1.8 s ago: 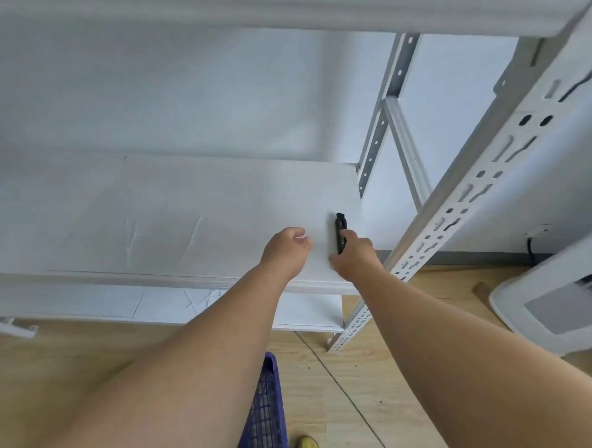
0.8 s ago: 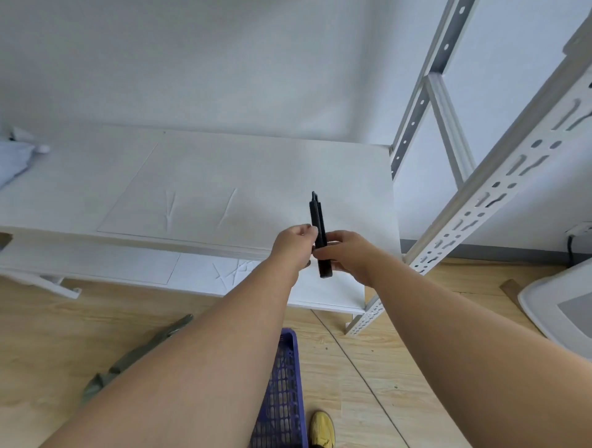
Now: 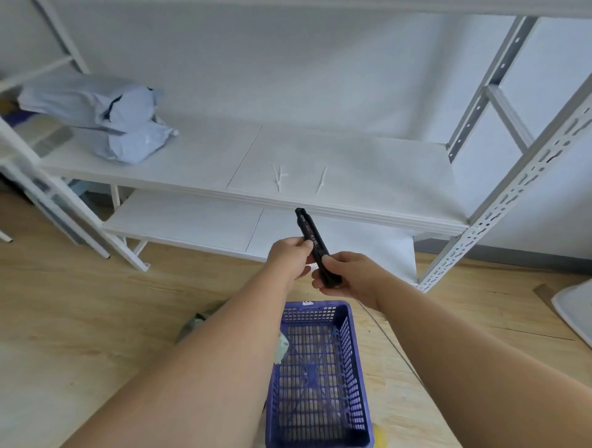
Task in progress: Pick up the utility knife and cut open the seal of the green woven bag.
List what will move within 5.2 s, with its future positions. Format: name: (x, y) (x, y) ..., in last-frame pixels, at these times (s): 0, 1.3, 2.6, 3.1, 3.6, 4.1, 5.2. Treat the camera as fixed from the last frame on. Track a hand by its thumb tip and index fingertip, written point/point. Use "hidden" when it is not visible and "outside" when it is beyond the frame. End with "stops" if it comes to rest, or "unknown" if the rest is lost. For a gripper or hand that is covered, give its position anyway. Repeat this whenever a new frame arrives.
black utility knife: (317, 247) (273, 344) (246, 338) (248, 320) (243, 317) (243, 308) (238, 308)
green woven bag: (205, 325) (205, 325) (227, 366) (248, 354) (243, 357) (255, 349) (253, 352)
left hand: (308, 244)/(319, 242) (261, 329)/(264, 325) (226, 358)/(233, 326) (236, 321)/(238, 312) (210, 325)/(211, 325) (232, 337)/(229, 322) (222, 330)/(216, 332)
right hand: (322, 260)/(317, 267) (270, 332)/(264, 347) (241, 352)/(243, 339) (243, 331)/(247, 318) (244, 328)/(245, 322) (247, 318)/(249, 309) (233, 314)/(236, 313)

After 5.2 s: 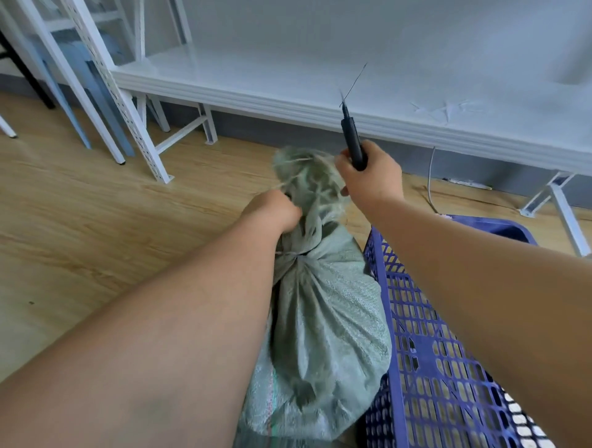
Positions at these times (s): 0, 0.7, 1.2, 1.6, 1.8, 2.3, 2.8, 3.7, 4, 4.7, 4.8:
black utility knife: (353, 141) (334, 187) (319, 176) (309, 199) (323, 191) (319, 234) (327, 233) (332, 243) (315, 229) (317, 235) (317, 235)
green woven bag: (314, 305) (291, 307) (285, 307) (274, 314) (275, 311) (276, 314) (280, 307) (276, 329) (275, 329) (279, 321) (279, 320)
left hand: (299, 208)/(284, 215) (302, 210)/(294, 190) (301, 265)/(276, 227) (295, 259)/(297, 217) (296, 251)/(285, 225) (296, 253)/(282, 215) (294, 233)/(303, 221) (296, 268)/(305, 231) (297, 259)/(305, 230) stops
right hand: (341, 155)/(343, 158) (310, 204)/(324, 195) (302, 193)/(306, 191) (292, 206)/(292, 204) (301, 204)/(306, 205) (283, 242)/(299, 241) (297, 243)/(305, 239) (303, 254)/(309, 245) (301, 245)/(296, 236) (303, 254)/(303, 248) (302, 252)/(303, 249)

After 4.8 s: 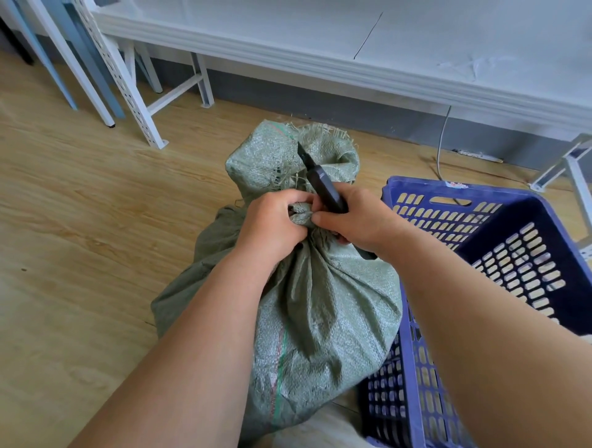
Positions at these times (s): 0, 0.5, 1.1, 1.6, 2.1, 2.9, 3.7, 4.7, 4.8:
black utility knife: (331, 197) (345, 196) (330, 224) (324, 224) (323, 222) (323, 219) (345, 246) stops
left hand: (308, 225)/(319, 195) (310, 219)/(313, 185) (302, 206)/(302, 174) (303, 206)/(301, 175) (303, 204)/(301, 174) (301, 203)/(301, 172) (304, 204)/(299, 178) stops
right hand: (314, 216)/(316, 212) (321, 203)/(323, 201) (324, 220)/(328, 233) (326, 224)/(327, 233) (324, 220)/(325, 231) (324, 216)/(325, 229) (330, 213)/(315, 239) (328, 205)/(314, 233) (329, 207)/(313, 234)

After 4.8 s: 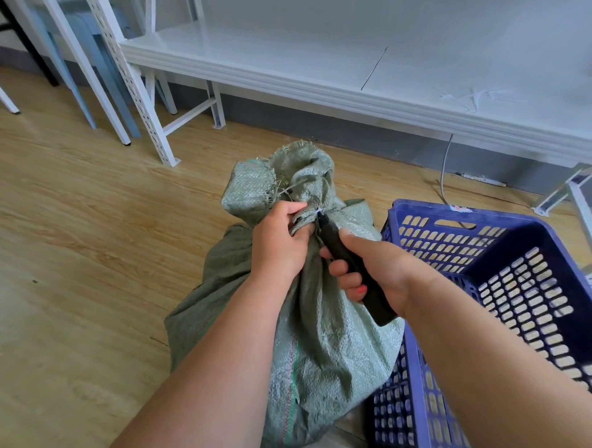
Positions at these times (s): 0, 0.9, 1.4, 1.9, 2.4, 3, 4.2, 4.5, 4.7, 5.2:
black utility knife: (353, 266) (355, 208) (334, 199) (342, 194) (350, 183) (356, 182) (587, 69) (556, 93) (548, 111) (490, 155)
green woven bag: (301, 305) (302, 301) (299, 301) (297, 295) (299, 291) (371, 134) stops
white zip tie: (319, 210) hidden hidden (298, 218) (318, 211) (310, 176) hidden hidden hidden (493, 103)
left hand: (310, 224)/(306, 202) (312, 228)/(316, 198) (314, 219)/(303, 200) (287, 193)/(281, 198) (315, 216)/(314, 207) (317, 197)/(319, 194) (511, 94)/(518, 69) (520, 97)/(512, 75) (511, 120)/(499, 100) (509, 153)/(491, 137)
right hand: (339, 230)/(323, 255) (333, 211)/(335, 213) (314, 212)/(321, 212) (324, 204)/(329, 209) (329, 193)/(331, 200) (325, 185)/(332, 185) (565, 101)/(559, 102) (533, 77)/(536, 86) (528, 106)/(533, 97) (493, 134)/(480, 141)

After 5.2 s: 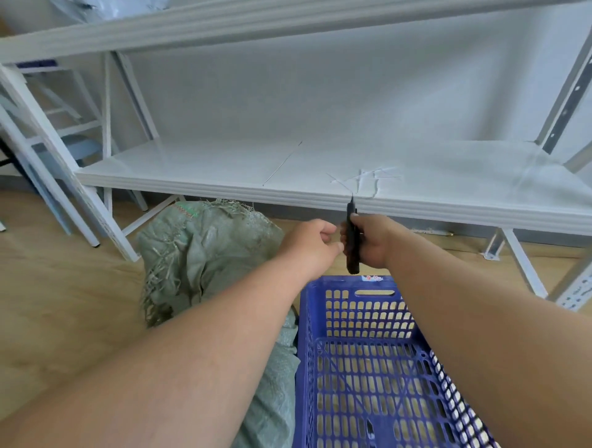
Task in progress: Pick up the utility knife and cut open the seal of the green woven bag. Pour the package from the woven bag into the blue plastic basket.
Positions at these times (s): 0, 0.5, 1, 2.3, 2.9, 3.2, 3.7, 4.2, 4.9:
black utility knife: (352, 236) (330, 236) (336, 204) (263, 284) (199, 251) (312, 287) (339, 302) (413, 402) (333, 374)
green woven bag: (213, 286) (213, 286) (213, 286) (213, 286) (149, 416) (182, 421) (198, 414) (247, 405) outside
left hand: (344, 241)/(336, 226) (324, 268)/(329, 262) (331, 230)/(329, 225) (175, 298)/(148, 277) (187, 333)/(213, 285) (253, 350)/(223, 277) (284, 396)/(331, 382) (318, 380)/(315, 325) (321, 369)/(292, 303)
right hand: (349, 219)/(341, 226) (332, 233)/(318, 238) (359, 201)/(374, 185) (250, 296)/(249, 289) (184, 275)/(204, 256) (300, 317)/(307, 298) (332, 331)/(324, 315) (388, 420)/(388, 416) (295, 426)/(339, 380)

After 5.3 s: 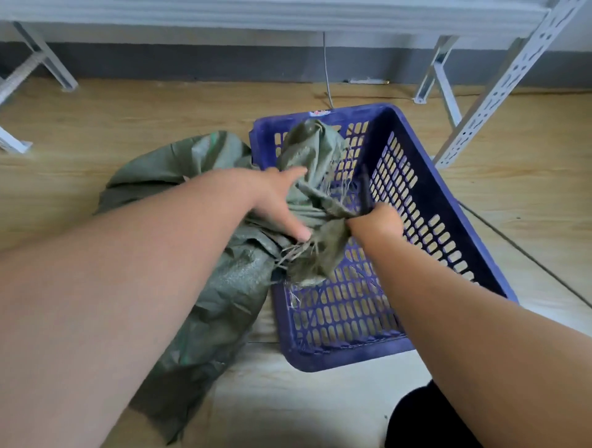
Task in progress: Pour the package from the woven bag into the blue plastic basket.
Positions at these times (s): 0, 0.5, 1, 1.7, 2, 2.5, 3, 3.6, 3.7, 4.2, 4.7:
black utility knife: (365, 194) (402, 119) (438, 164) (325, 118) (323, 209) (253, 145) (225, 190) (216, 68) (235, 88) (290, 114) (244, 27)
green woven bag: (227, 263) (198, 219) (231, 233) (196, 233) (184, 224) (204, 259) (192, 270) (174, 196) (186, 196) (201, 182) (145, 113)
left hand: (308, 240)/(302, 173) (272, 176)/(268, 173) (298, 194)/(278, 156) (292, 220)/(294, 213) (295, 233)/(291, 193) (196, 162)/(192, 141) (111, 233)/(108, 237) (179, 67)/(186, 64) (201, 102)/(200, 94) (161, 142)/(161, 144) outside
right hand: (351, 222)/(360, 218) (353, 132)/(372, 143) (401, 186)/(404, 185) (343, 144)/(345, 140) (303, 218)/(307, 211) (264, 170)/(264, 154) (224, 209)/(228, 188) (193, 92)/(199, 88) (221, 111)/(226, 112) (277, 132)/(273, 130) (215, 59)/(217, 52)

